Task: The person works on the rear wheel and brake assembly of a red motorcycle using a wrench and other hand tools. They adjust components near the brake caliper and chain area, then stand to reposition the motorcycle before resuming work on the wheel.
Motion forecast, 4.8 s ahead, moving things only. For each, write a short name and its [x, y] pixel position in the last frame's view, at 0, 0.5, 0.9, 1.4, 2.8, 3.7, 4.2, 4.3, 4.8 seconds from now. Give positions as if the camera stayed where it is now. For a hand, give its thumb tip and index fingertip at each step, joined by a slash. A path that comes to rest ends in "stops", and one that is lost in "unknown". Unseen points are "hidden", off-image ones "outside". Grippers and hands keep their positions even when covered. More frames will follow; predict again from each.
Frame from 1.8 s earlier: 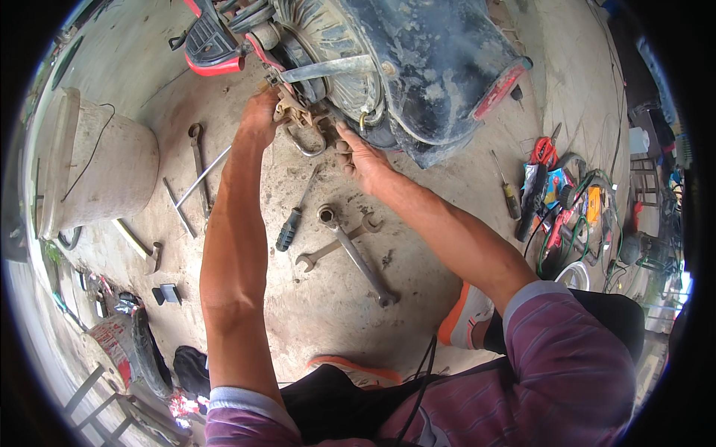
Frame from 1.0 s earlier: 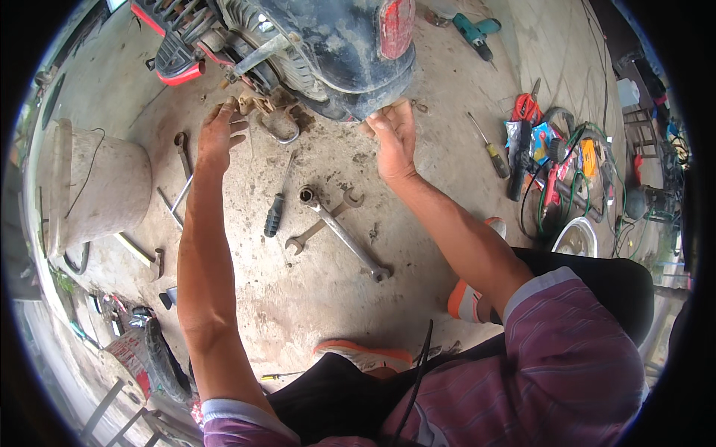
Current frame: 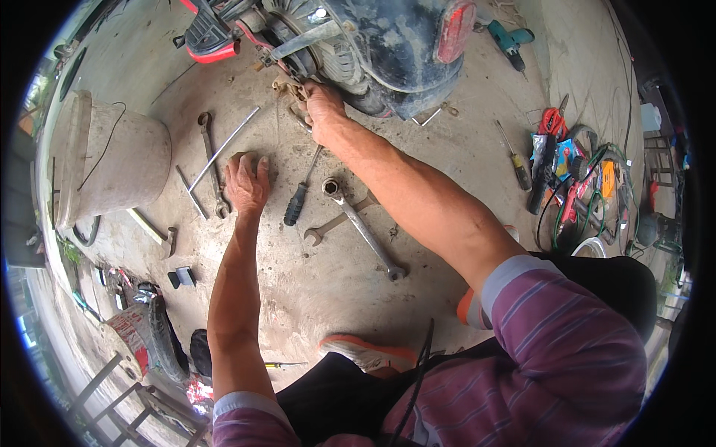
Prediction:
rusty metal kickstand bracket with U-shaped loop: [296, 101] [308, 94] [306, 94] [308, 92] stops
left hand: [264, 161]/[254, 155] [273, 161]/[257, 155] [273, 161]/[257, 155] [256, 68]/[276, 79] [276, 47]/[301, 64] [276, 50]/[303, 60] [277, 51]/[304, 61] [281, 53]/[304, 62] [283, 57]/[301, 62]
right hand: [305, 83]/[303, 87] [316, 80]/[314, 82] [312, 80]/[310, 82] [315, 81]/[310, 86] stops

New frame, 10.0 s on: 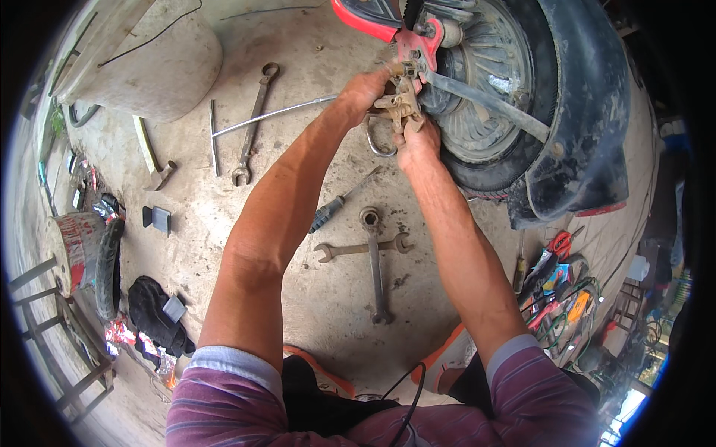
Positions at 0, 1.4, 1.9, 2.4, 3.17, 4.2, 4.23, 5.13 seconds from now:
rusty metal kickstand bracket with U-shaped loop: [395, 108] [392, 112] [381, 114] [374, 112] [380, 113] [392, 119] [392, 119] hidden
left hand: [395, 64]/[403, 81] [385, 81]/[394, 85] [363, 104]/[376, 85] [358, 97]/[364, 79] [377, 86]/[375, 83] [329, 101]/[333, 117] [334, 105]/[339, 121] unknown
right hand: [407, 104]/[402, 107] [467, 197]/[480, 183] [493, 208]/[506, 170] [458, 179]/[455, 171] [476, 171]/[450, 179] [486, 178]/[471, 188] [489, 182]/[474, 192] [634, 326]/[617, 347]

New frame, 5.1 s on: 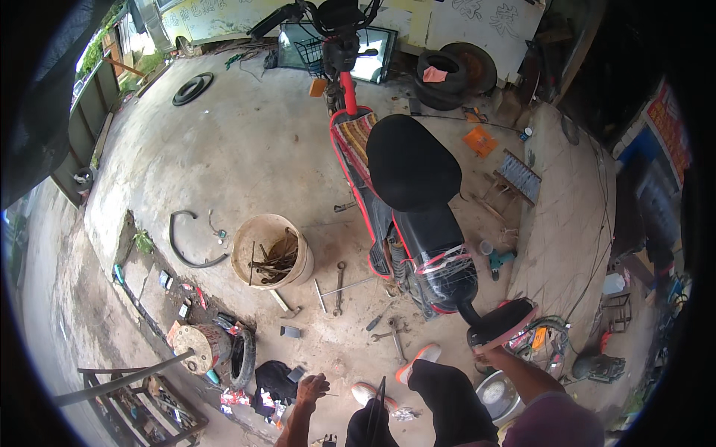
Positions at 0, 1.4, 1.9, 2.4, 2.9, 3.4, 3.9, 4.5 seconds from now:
red and black motorcycle: [397, 196] [387, 186] [380, 187] [376, 202] [334, 223] [319, 232] [316, 231] [348, 226]
left hand: [321, 376]/[325, 379] [278, 35]/[265, 32] [273, 43]/[261, 36] [277, 44]/[265, 42] [271, 40]/[262, 40] [271, 38]/[261, 40] [268, 39]/[258, 42] [259, 39]/[252, 43]
right hand: [477, 341]/[474, 349] [481, 322]/[479, 327] [490, 288]/[488, 294] [470, 280]/[468, 283] [446, 298]/[446, 300] [424, 310]/[421, 313] [413, 317]/[414, 318] [415, 333]/[419, 334]

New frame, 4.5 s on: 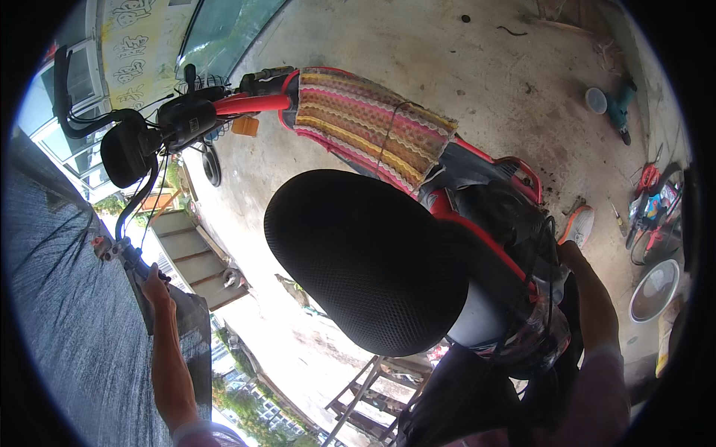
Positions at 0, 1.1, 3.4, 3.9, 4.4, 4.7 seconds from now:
red and black motorcycle: [408, 212] hidden [442, 112] [463, 160] [486, 237] [471, 207]
right hand: [553, 258]/[559, 256] [598, 284]/[594, 273] unknown

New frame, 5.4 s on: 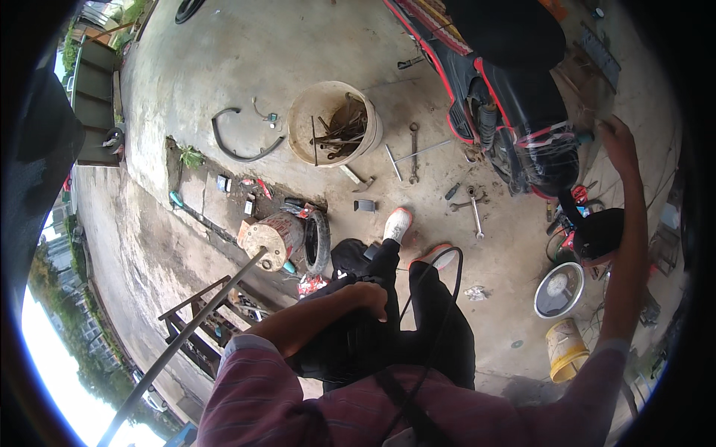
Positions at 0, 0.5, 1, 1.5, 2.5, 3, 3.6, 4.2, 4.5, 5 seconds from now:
dark T-handle socket wrench: [326, 140] [326, 140] [326, 140] [324, 137] [497, 237] [488, 225] [492, 191] [496, 183] stops
left hand: [382, 321]/[376, 308] [322, 402]/[320, 406] [304, 206]/[300, 204] [325, 147]/[321, 149] [480, 248]/[473, 250] [487, 254]/[483, 250] [486, 174]/[484, 179] [487, 165]/[486, 170] stops
right hand: [601, 123]/[602, 124] [594, 112]/[593, 112] [615, 121]/[612, 116] [624, 130]/[624, 126] [503, 271]/[500, 273] [498, 242]/[493, 233] [491, 209]/[490, 202] [495, 204]/[497, 197] [497, 201]/[499, 194] [499, 199]/[500, 194]

